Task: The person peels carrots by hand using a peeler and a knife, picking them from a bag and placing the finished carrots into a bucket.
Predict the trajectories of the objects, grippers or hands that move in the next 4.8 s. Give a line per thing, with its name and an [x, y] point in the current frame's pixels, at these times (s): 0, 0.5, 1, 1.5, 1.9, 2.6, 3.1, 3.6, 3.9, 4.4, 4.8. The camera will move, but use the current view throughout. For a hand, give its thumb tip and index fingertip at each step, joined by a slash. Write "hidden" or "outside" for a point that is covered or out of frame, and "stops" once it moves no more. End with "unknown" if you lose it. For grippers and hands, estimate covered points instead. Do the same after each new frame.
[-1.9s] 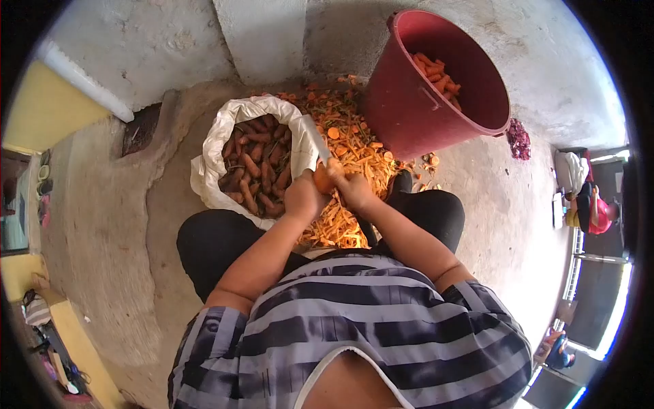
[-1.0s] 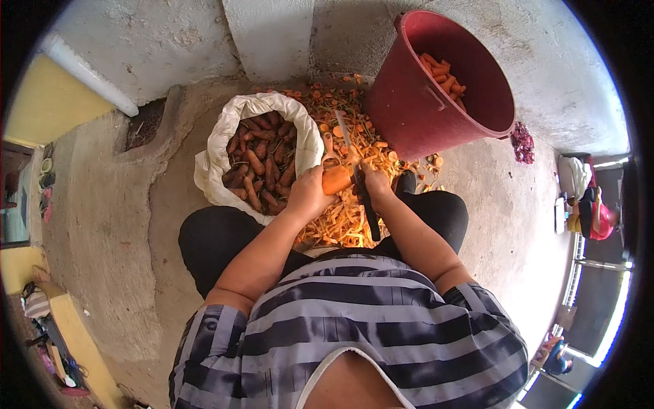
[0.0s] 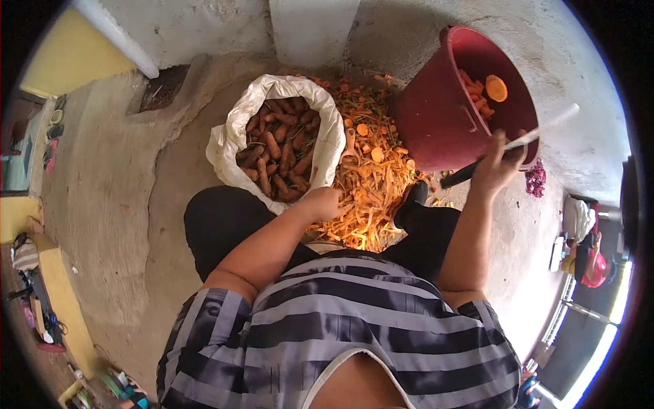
large knife with black handle: [506, 148] [380, 164] [374, 158] stops
peach Y-shaped peeler: [349, 148] [349, 148] [349, 148] [359, 147] [377, 161] [426, 187] [410, 173] [403, 173] [415, 179] [378, 198] [426, 167]
tapered carrot: hidden hidden hidden [313, 125] [345, 132] [353, 198] [376, 226] [373, 223] [371, 214] [373, 231] [369, 225]
left hand: [344, 213]/[337, 199] [314, 189]/[305, 192] [308, 161]/[302, 152] [312, 119]/[304, 114] [341, 120]/[344, 110] [353, 174]/[370, 178] [384, 204]/[395, 211] [381, 202]/[392, 209] [373, 194]/[383, 200] [382, 205]/[388, 209] [371, 208]/[382, 219]
right hand: [498, 131]/[514, 132] [367, 161]/[382, 154] [349, 149]/[347, 139] [356, 148]/[361, 131] [381, 157]/[378, 158] [447, 193]/[445, 190] [440, 175]/[440, 171] [431, 170]/[433, 171] [452, 179]/[450, 181] [412, 191]/[413, 195] [448, 163]/[449, 168]

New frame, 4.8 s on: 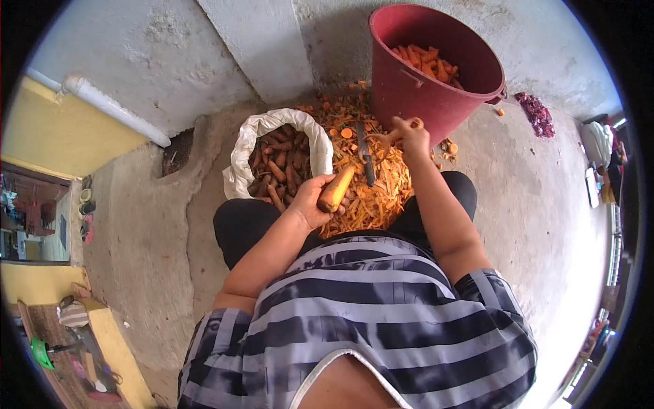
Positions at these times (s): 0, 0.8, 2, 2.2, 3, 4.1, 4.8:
peach Y-shaped peeler: [394, 136] [358, 162] [370, 150] [361, 158] [350, 168] [374, 141] [360, 159]
right hand: [395, 118]/[401, 123] [359, 136]/[362, 139] [371, 128]/[377, 132] [359, 137]/[364, 140] [351, 139]/[354, 142] [370, 123]/[378, 128] [360, 132]/[366, 136]

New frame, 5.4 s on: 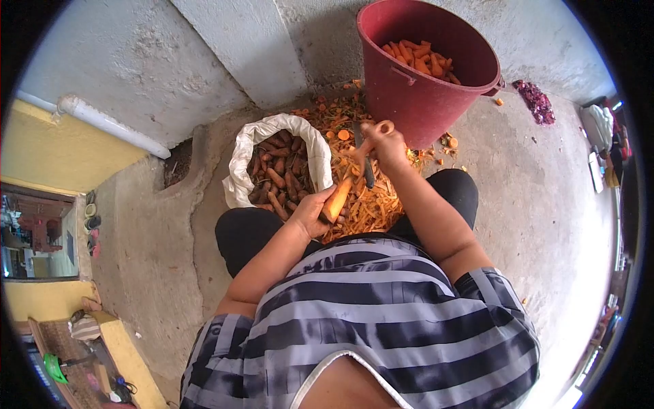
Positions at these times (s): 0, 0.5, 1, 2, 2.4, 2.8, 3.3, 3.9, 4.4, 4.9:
large knife with black handle: [365, 156] [365, 156] [365, 156] [364, 156] [369, 148] [359, 141] [344, 149] stops
peach Y-shaped peeler: [365, 149] [374, 139] [371, 135] [341, 165] stops
tapered carrot: [336, 199] [334, 198] [334, 199] [326, 166] [329, 161] [328, 153] [335, 165] [331, 166] [325, 161] [330, 162]
left hand: [333, 186]/[346, 191] [330, 185]/[343, 189] [328, 184]/[340, 187] [327, 161]/[330, 163] [326, 155]/[331, 157] [326, 144]/[334, 146] [333, 151]/[343, 163] [331, 151]/[339, 160] [321, 145]/[330, 150] [325, 147]/[334, 148]
right hand: [365, 125]/[371, 131] [372, 120]/[377, 127] [371, 114]/[377, 122] [361, 164]/[372, 155] [360, 141]/[370, 148] [355, 132]/[356, 139] [340, 156]/[348, 155] [338, 144]/[344, 164] [334, 146]/[347, 161] [334, 168]/[351, 146]

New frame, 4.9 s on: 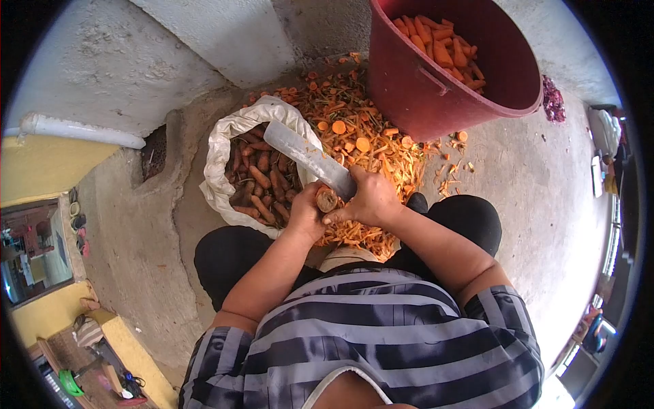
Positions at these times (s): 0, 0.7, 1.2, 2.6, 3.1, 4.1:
large knife with black handle: [338, 181] [344, 176] [345, 181] [376, 170] [376, 162] [373, 160]
left hand: [319, 180]/[330, 178] [339, 197]/[328, 177] [344, 210]/[341, 192] [267, 127]/[278, 131] [282, 192]/[274, 196] [283, 146]/[274, 149]
right hand: [332, 220]/[354, 180] [336, 190]/[341, 186] [336, 205]/[352, 191] [371, 156]/[369, 177] [360, 153]/[369, 162] [334, 162]/[336, 158]

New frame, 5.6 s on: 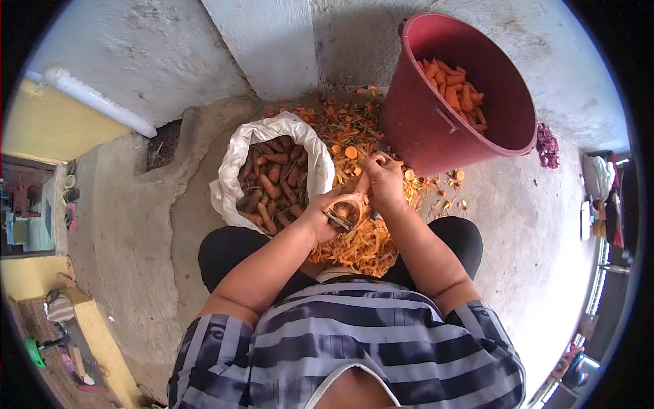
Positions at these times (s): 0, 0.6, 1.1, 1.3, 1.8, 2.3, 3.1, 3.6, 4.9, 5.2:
peach Y-shaped peeler: [358, 191] [362, 232] [376, 243] [385, 202] [380, 216] [377, 226] [400, 199] [400, 196] [384, 207] [383, 234]
long slender carrot: [344, 207] [347, 244] [351, 268] [362, 269] [362, 268] [362, 264] [361, 255] [362, 253] [361, 257] [358, 247]
left hand: [341, 184]/[355, 186] [344, 220]/[361, 227] [354, 241]/[370, 247] [365, 251]/[378, 261] [366, 246]/[375, 253] [366, 245]/[377, 249] [362, 241]/[374, 244] [362, 238]/[375, 245] [361, 239]/[376, 245] [359, 232]/[369, 237]
right hand: [362, 159]/[368, 164] [376, 202]/[378, 205] [398, 215]/[401, 220] [407, 177]/[408, 180] [398, 192]/[399, 195] [396, 197]/[397, 199] [425, 175]/[425, 178] [426, 171]/[425, 176] [404, 178]/[405, 183] [404, 199]/[404, 204]

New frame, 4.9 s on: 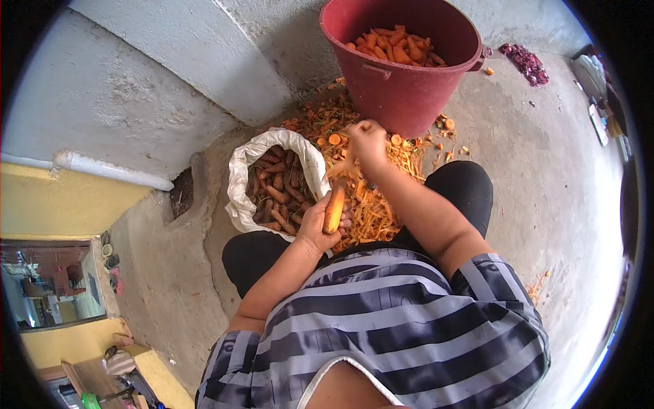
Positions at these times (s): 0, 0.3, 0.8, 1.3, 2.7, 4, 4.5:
large knife with black handle: [371, 173] [371, 173] [371, 173] [371, 173] [371, 173] [355, 131] [367, 163]
peach Y-shaped peeler: [347, 162] [343, 179] [338, 192] [341, 180] [357, 151] [341, 114] hidden
long slender carrot: [334, 208] [329, 199] [331, 204] [331, 200] [321, 196] [330, 197] [333, 206]
left hand: [329, 192]/[343, 192] [325, 186]/[335, 188] [326, 187]/[338, 186] [320, 185]/[335, 182] [312, 185]/[326, 185] [328, 189]/[334, 184] [331, 198]/[338, 190]
right hand: [348, 129]/[352, 133] [340, 140]/[346, 145] [330, 156]/[337, 161] [338, 141]/[343, 145] [361, 127]/[366, 136] [346, 158]/[351, 148] [344, 167]/[347, 170]

